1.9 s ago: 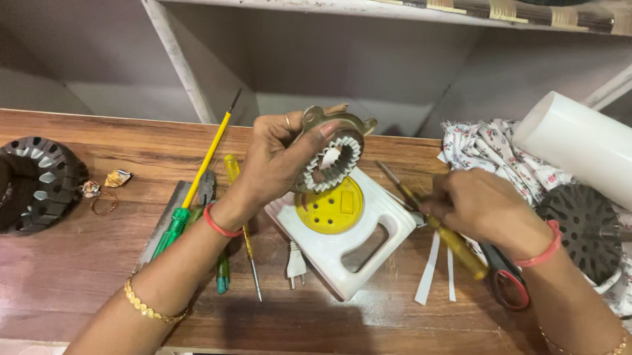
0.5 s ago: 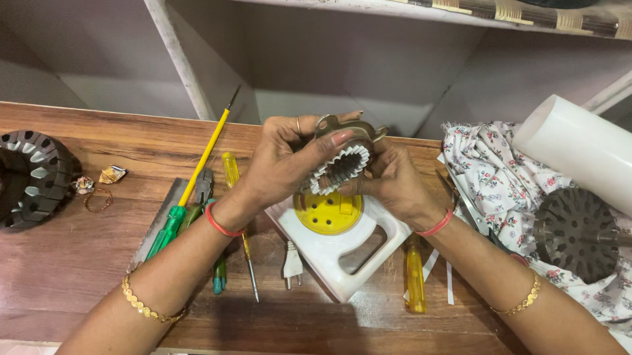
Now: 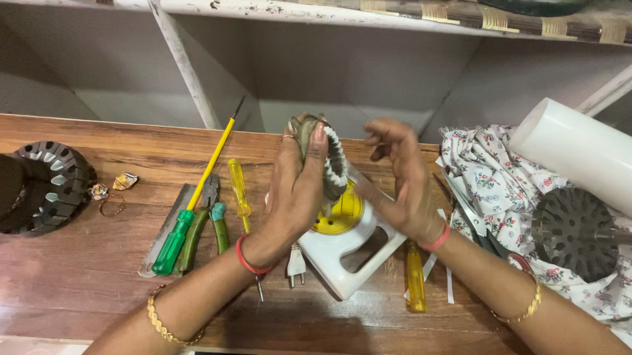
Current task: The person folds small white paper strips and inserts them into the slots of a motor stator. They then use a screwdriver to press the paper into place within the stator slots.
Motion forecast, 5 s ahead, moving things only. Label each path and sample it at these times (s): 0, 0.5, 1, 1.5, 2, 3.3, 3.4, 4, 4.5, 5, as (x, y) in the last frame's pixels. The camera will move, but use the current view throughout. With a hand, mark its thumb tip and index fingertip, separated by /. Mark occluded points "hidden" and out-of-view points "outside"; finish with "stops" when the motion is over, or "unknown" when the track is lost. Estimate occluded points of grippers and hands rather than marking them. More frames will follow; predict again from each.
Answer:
metal motor stator with white paper slot liners: (326, 160) (351, 153) (340, 156) (324, 164) (321, 162) (337, 172) (340, 170) (345, 161) (330, 170) (334, 164)
large screwdriver with translucent amber-yellow handle: (415, 260) (415, 260) (415, 260) (411, 251) (426, 243) (413, 185) (414, 177) (413, 123) (441, 151) (442, 151)
left hand: (320, 132)/(317, 124) (348, 134)/(329, 131) (349, 128)/(354, 125) (310, 122)/(324, 137) (288, 115)/(322, 132) (292, 124)/(332, 136) (293, 123)/(333, 133) (321, 138)/(336, 129) (311, 123)/(338, 135) (318, 134)/(336, 132)
right hand: (347, 183)/(369, 122) (342, 184)/(352, 151) (372, 167)/(360, 125) (412, 205)/(425, 203) (422, 222)/(422, 211) (375, 187)/(366, 170) (382, 179)/(382, 177) (397, 129)/(389, 127) (421, 120)/(408, 133) (435, 158)/(420, 155)

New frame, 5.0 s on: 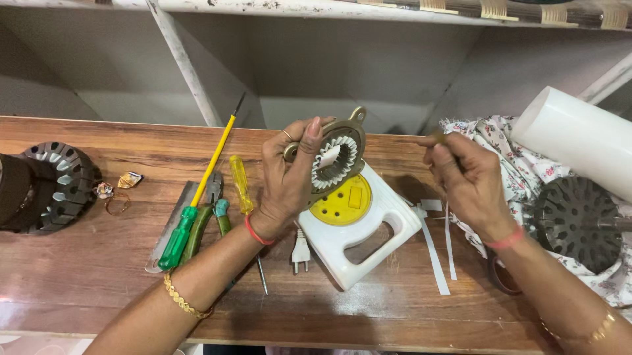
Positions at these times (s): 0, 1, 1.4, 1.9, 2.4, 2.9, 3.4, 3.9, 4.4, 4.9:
metal motor stator with white paper slot liners: (333, 159) (338, 160) (342, 158) (346, 155) stops
large screwdriver with translucent amber-yellow handle: (439, 143) (413, 225) (404, 231) (394, 221) (407, 236) (445, 227) (426, 231) (411, 222) (439, 236) (430, 227)
left hand: (316, 128)/(334, 127) (329, 139)/(340, 131) (332, 138)/(340, 135) (334, 139)/(342, 138) (334, 138)/(342, 137) (333, 136)/(342, 135) (331, 135)/(341, 137) (334, 134)/(341, 138) stops
right hand: (433, 150)/(419, 148) (403, 229)/(376, 196) (390, 239)/(361, 183) (363, 225)/(363, 221) (392, 238)/(381, 218) (418, 228)/(393, 192) (407, 235)/(376, 193) (387, 227)/(364, 179) (410, 248)/(382, 193) (407, 230)/(388, 202)

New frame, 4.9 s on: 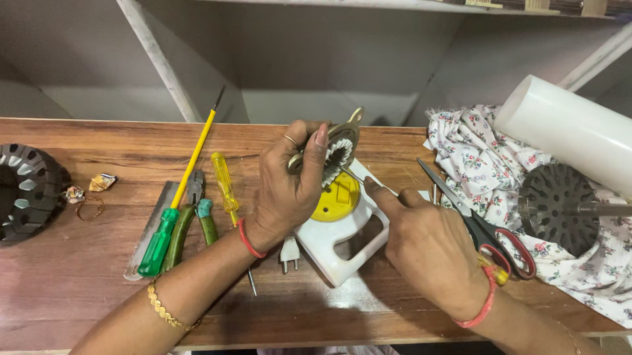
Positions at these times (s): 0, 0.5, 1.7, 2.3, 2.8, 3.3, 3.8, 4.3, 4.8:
large screwdriver with translucent amber-yellow handle: (421, 221) (401, 212) (427, 212) (409, 200) (454, 211) (445, 207) (421, 205) (421, 193) (439, 201)
left hand: (323, 134)/(328, 138) (321, 132)/(325, 139) (316, 126)/(319, 138) (325, 129)/(326, 137) (321, 108)/(316, 136) (324, 110)/(322, 133) (333, 113)/(329, 133) (332, 103)/(320, 129) (339, 118)/(338, 132)
right hand: (398, 225)/(378, 197) (376, 217)/(353, 169) (400, 213)/(381, 186) (379, 201)/(355, 162) (413, 210)/(386, 172) (407, 201)/(383, 175) (383, 200)/(365, 166) (392, 188)/(371, 169) (404, 193)/(378, 170)

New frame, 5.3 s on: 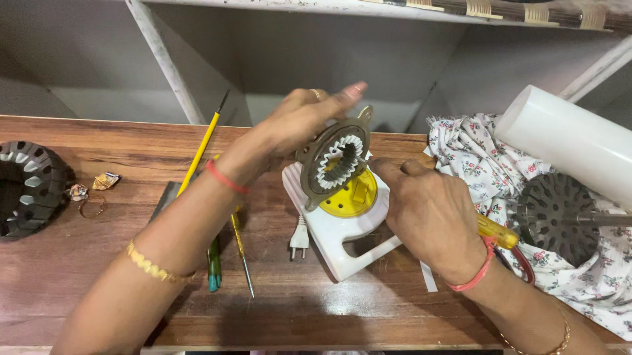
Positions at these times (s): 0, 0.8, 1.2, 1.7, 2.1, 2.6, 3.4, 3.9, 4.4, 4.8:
metal motor stator with white paper slot liners: (336, 161) (358, 147) (347, 148) (348, 147) (356, 145) (347, 151) (348, 149) (348, 147) (343, 160) (353, 152)
large screwdriver with translucent amber-yellow handle: (434, 201) (463, 196) (477, 228) (444, 220) (425, 225) (417, 211) (435, 225) (415, 227) (433, 218) (427, 201)
left hand: (359, 90)/(341, 122) (373, 138)/(379, 119) (350, 121)/(359, 109) (348, 119)/(359, 115) (363, 136)/(361, 116) (349, 129)/(351, 113) (350, 129)/(354, 118) (351, 135)/(351, 119) (343, 127)/(353, 119) (348, 134)/(355, 119)
right hand: (401, 191)/(377, 165) (430, 182)/(406, 156) (432, 222)/(414, 183) (425, 218)/(394, 185) (393, 225)/(373, 177) (387, 214)/(370, 181) (399, 238)/(390, 193) (383, 229)/(365, 183) (396, 213)/(376, 178) (408, 201)/(388, 172)

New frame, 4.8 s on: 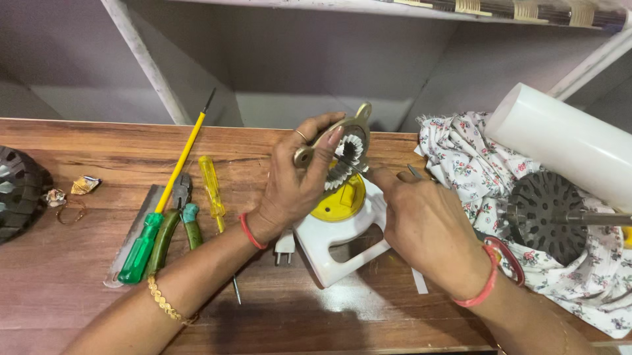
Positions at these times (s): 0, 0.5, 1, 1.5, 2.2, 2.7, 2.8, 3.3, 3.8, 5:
large screwdriver with translucent amber-yellow handle: (417, 204) (454, 230) (434, 225) (423, 218) (453, 235) (432, 230) (430, 230) (422, 214) (403, 205) (407, 211)
left hand: (335, 137)/(343, 120) (340, 135)/(343, 118) (331, 132)/(340, 119) (339, 135)/(342, 117) (341, 142)/(341, 123) (344, 141)/(345, 120) (345, 143)/(347, 120) (344, 137)/(345, 118) (356, 145)/(351, 118) (341, 137)/(340, 121)
right hand: (397, 205)/(377, 175) (432, 235)/(410, 191) (410, 233)/(388, 192) (398, 215)/(377, 180) (428, 253)/(409, 199) (417, 239)/(388, 196) (411, 243)/(392, 202) (393, 224)/(369, 180) (391, 209)/(364, 196) (395, 208)/(372, 186)

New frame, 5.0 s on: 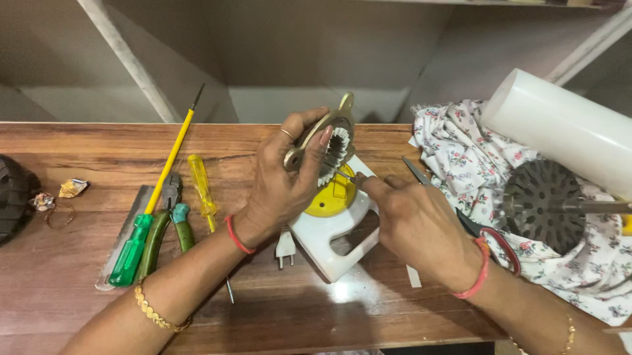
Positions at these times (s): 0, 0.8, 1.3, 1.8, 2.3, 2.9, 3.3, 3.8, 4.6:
metal motor stator with white paper slot liners: (327, 147) (329, 151) (335, 159) (336, 161) (340, 161) stops
large screwdriver with translucent amber-yellow handle: (400, 207) (469, 192) (415, 213) (431, 276) stops
left hand: (328, 134)/(327, 117) (328, 136)/(329, 116) (323, 138)/(341, 120) (329, 145)/(345, 126) (336, 150)/(351, 129) (328, 146)/(343, 120) (326, 148)/(342, 120) (335, 154)/(346, 125) (330, 151)/(344, 122)
right hand: (387, 205)/(364, 183) (443, 191)/(429, 165) (385, 194)/(382, 184) (359, 201)/(344, 186) (357, 200)/(343, 185) (356, 198)/(341, 183) (351, 192)/(349, 177) (352, 190)/(351, 179) (357, 191)/(351, 183)

